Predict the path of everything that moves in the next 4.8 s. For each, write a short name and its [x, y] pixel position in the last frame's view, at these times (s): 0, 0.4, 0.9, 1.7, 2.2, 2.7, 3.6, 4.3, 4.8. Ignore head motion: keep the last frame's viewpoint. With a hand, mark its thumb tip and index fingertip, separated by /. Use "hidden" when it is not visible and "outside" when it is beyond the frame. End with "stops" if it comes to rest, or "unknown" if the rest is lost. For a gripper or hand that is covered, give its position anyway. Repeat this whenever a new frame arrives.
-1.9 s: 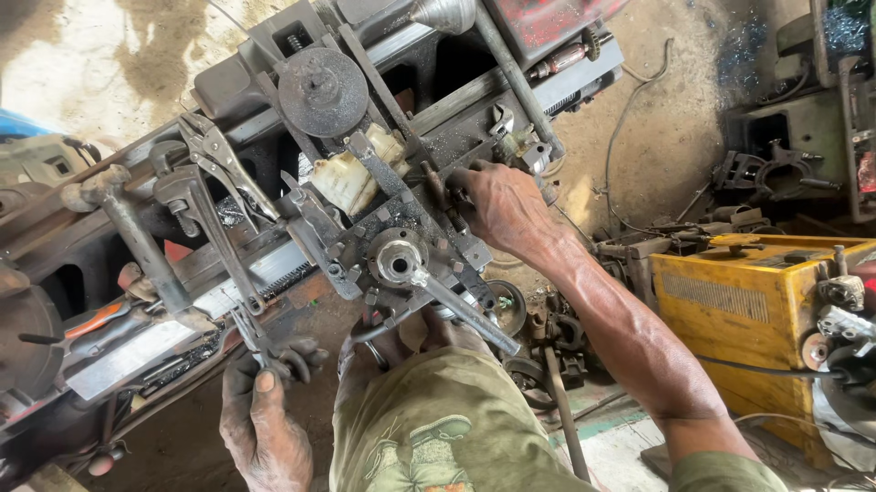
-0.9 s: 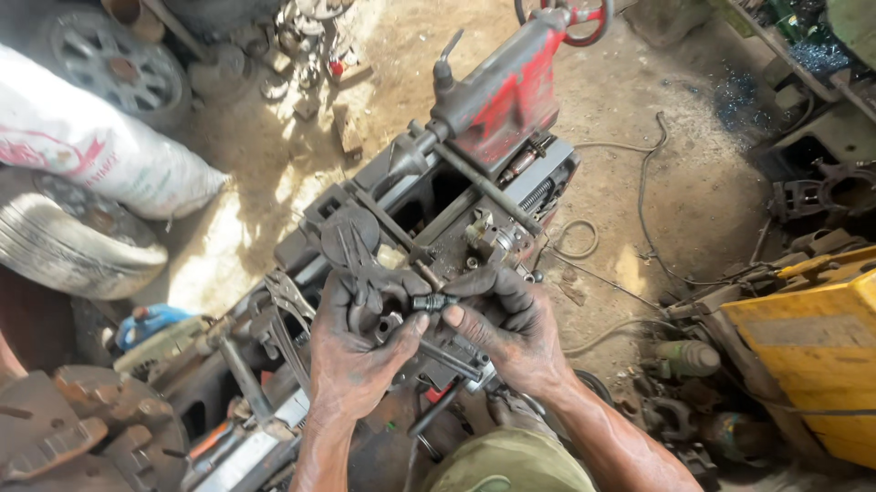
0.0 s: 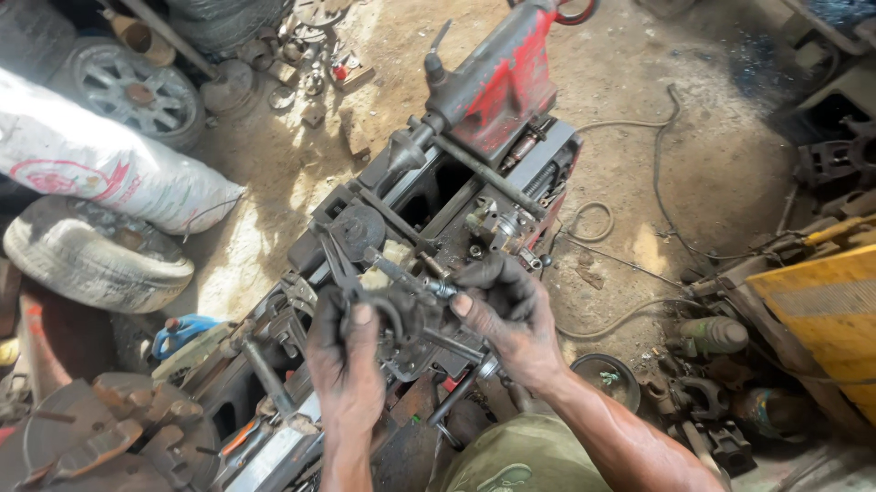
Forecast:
needle-nose pliers: [349, 286] [433, 319] [441, 318] [294, 360] hidden hidden hidden [290, 403] [353, 335]
small dark grooved metal piston: [441, 288] [456, 261] [466, 260] [493, 262] [505, 259] [478, 270] [423, 293] [419, 302] [427, 327]
left hand: [361, 310]/[380, 311] [429, 341]/[429, 361] [436, 340]/[440, 340] [314, 361]/[326, 362] [387, 343]/[397, 359] [385, 347]/[375, 340] [379, 346]/[376, 337] [295, 433]/[307, 409] [412, 365]/[387, 344]
right hand: [457, 304]/[461, 288] [473, 270]/[459, 257] [480, 266]/[464, 255] [506, 261]/[493, 254] [512, 249]/[500, 253] [515, 276]/[518, 276] [426, 283]/[410, 286] [418, 283]/[397, 308] [422, 316]/[404, 314]

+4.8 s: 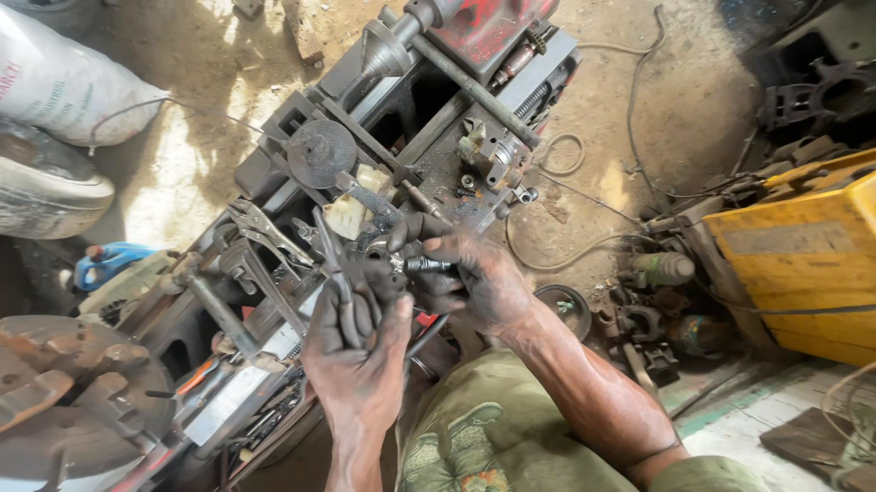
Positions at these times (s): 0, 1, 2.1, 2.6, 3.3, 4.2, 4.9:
needle-nose pliers: [337, 273] [299, 291] [295, 304] [318, 306] [322, 335] [298, 313] [333, 326]
small dark grooved metal piston: [427, 265] [395, 297] [376, 307] [379, 309] [369, 334] [385, 320] [418, 320]
left hand: [409, 308]/[378, 285] [369, 295]/[351, 315] [352, 305]/[323, 342] [382, 326]/[357, 309] [372, 344]/[342, 357] [359, 329]/[341, 332] [394, 332]/[354, 367]
right hand: [423, 252]/[399, 250] [410, 314]/[407, 290] [398, 313]/[380, 294] [394, 314]/[387, 297] [388, 338]/[388, 331] [388, 338]/[385, 317] [411, 343]/[404, 319]

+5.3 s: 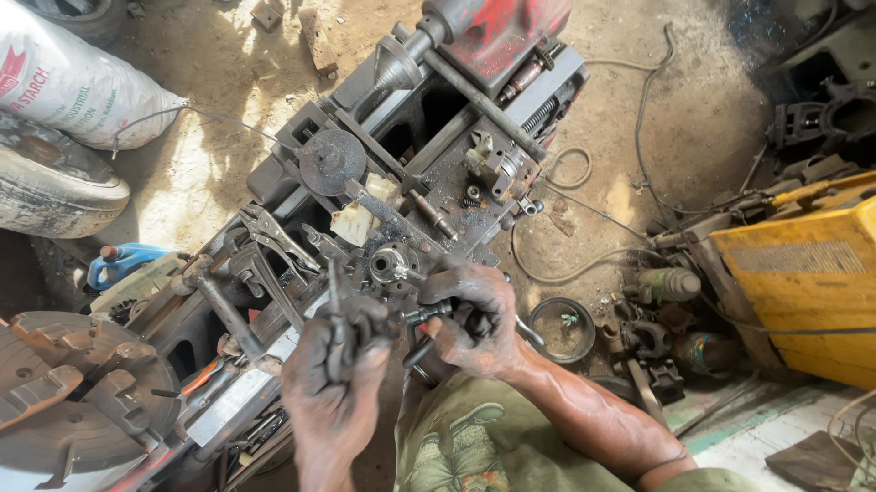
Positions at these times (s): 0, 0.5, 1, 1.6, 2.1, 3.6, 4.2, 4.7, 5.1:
needle-nose pliers: [337, 321] [398, 351] [390, 311] [393, 310] [398, 305] [394, 328] [395, 330] [390, 341] [403, 340]
small dark grooved metal piston: [427, 313] [415, 258] [403, 251] [400, 259] [403, 261] [417, 275] [401, 291] [415, 266] [426, 246]
left hand: [381, 349]/[370, 342] [409, 375]/[411, 377] [403, 345]/[391, 343] [410, 340]/[383, 347] [414, 339]/[384, 340] [366, 367]/[373, 365] [398, 364]/[380, 365] [385, 375]/[398, 388] [397, 375]/[421, 396]
right hand: [429, 324]/[422, 310] [425, 267]/[422, 247] [417, 262]/[415, 246] [415, 271]/[413, 255] [418, 274]/[418, 256] [422, 293]/[410, 262] [404, 300]/[384, 286] [424, 298]/[412, 307] [438, 248]/[426, 249]

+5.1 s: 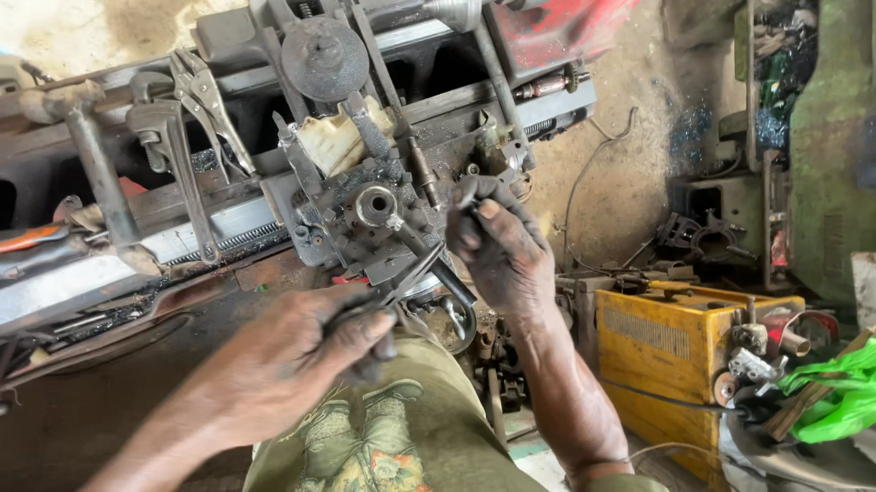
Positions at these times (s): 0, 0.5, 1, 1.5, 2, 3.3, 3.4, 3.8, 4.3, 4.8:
needle-nose pliers: [394, 292] [448, 264] [451, 267] [445, 279] [430, 290] [400, 284] [399, 281] [394, 281] [398, 292] [393, 298]
small dark grooved metal piston: [469, 204] [476, 208] [483, 208] hidden hidden [451, 233] [459, 234] [445, 238] [462, 250] [449, 252]
left hand: [380, 329]/[388, 359] [444, 278]/[448, 334] [438, 279]/[437, 329] [438, 282]/[449, 340] [425, 300]/[417, 358] [395, 295]/[384, 332] [393, 296]/[383, 333] [387, 300]/[383, 323] [392, 320]/[371, 330] [390, 322]/[365, 349]
right hand: [486, 212]/[466, 206] [485, 206]/[466, 195] [495, 215]/[476, 190] [487, 242]/[465, 233] [476, 259]/[449, 248] [459, 245]/[464, 223] [451, 257]/[466, 225] [447, 251]/[444, 226] [467, 266]/[450, 259] [440, 277]/[453, 259]

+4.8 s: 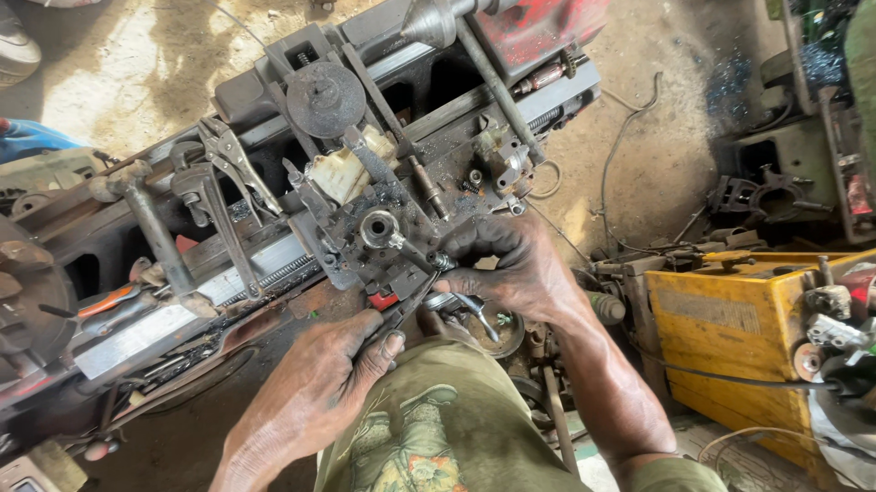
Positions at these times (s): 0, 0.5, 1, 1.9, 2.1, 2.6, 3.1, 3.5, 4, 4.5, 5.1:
needle-nose pliers: [398, 313] [399, 319] [396, 324] [380, 334] [381, 338] [389, 325] [386, 329] [386, 327] [388, 324] [379, 334] [347, 313]
small dark grooved metal piston: [442, 262] [445, 274] [432, 279] [413, 281] [412, 280] [415, 270] [419, 268] [418, 271] [412, 273] [408, 276] [438, 255]
left hand: [396, 337]/[381, 364] [387, 335]/[384, 376] [375, 348]/[389, 386] [368, 348]/[374, 393] [372, 351]/[375, 399] [381, 352]/[379, 367] [377, 354]/[394, 373] [371, 344]/[394, 372] [375, 340]/[379, 389] [361, 348]/[353, 395] [325, 334]/[324, 379]
right hand: [436, 288]/[449, 268] [445, 300]/[439, 273] [439, 301]/[421, 270] [420, 301]/[406, 269] [421, 303]/[407, 269] [419, 285]/[408, 263] [422, 283]/[405, 252] [418, 285]/[411, 259] [417, 287]/[409, 260] [415, 294]/[411, 269] [430, 274]/[439, 250]

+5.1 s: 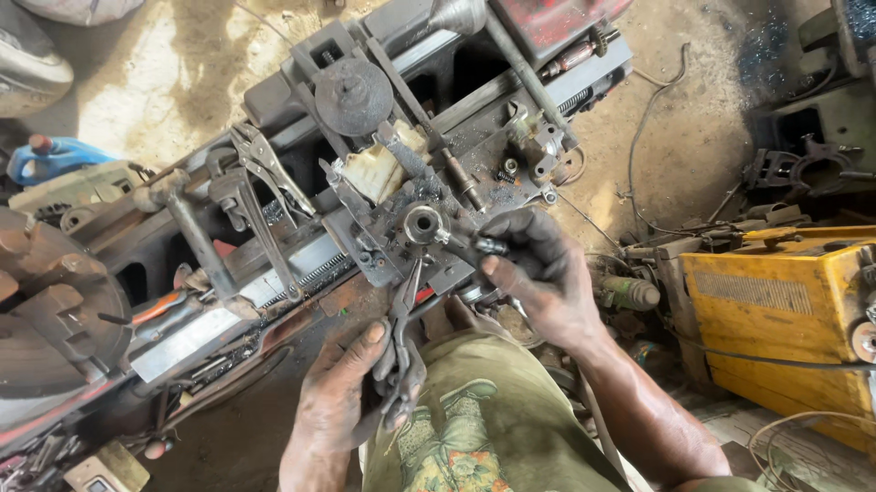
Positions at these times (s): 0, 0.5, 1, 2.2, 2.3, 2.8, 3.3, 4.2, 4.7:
needle-nose pliers: [401, 309] [413, 298] [432, 303] [335, 326] [334, 327] [350, 320] [482, 302] [487, 275] [479, 278]
small dark grooved metal piston: [490, 246] [471, 251] [473, 255] hidden hidden [519, 150] [515, 205] [509, 205] [490, 210]
left hand: [382, 331]/[383, 375] [402, 323]/[416, 358] [422, 318]/[430, 354] [331, 346]/[350, 377] [329, 347]/[349, 378] [345, 343]/[364, 375] [476, 331]/[488, 353] [488, 308]/[481, 320] [482, 301]/[483, 279]
right hand: [484, 266]/[490, 241] [485, 266]/[446, 233] [484, 273]/[450, 241] [501, 185]/[494, 188] [481, 178]/[484, 180] [544, 148]/[502, 131] [555, 224]/[486, 180] [549, 212]/[486, 193] [521, 219]/[472, 196]

